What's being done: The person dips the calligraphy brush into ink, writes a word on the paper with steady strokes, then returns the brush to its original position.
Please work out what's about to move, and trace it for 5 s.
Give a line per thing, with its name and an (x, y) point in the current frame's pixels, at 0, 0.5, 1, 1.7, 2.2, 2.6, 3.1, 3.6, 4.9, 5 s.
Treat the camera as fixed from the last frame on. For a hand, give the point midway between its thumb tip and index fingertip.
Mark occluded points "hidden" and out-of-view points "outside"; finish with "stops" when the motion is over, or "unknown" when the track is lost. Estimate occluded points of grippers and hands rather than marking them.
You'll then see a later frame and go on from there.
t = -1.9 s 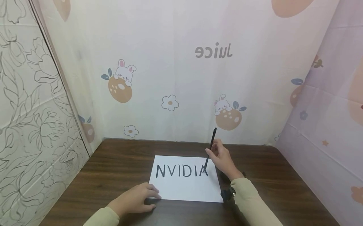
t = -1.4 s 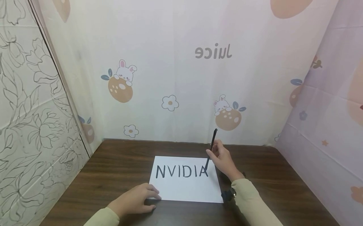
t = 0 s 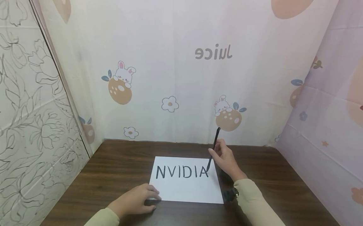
black calligraphy brush: (213, 149) (215, 147) (219, 145) (231, 143) (238, 144) (240, 148) (241, 159) (240, 165) (239, 169) (239, 169)
right hand: (218, 148) (220, 145) (224, 143) (235, 142) (244, 141) (246, 143) (245, 152) (244, 157) (243, 163) (243, 163)

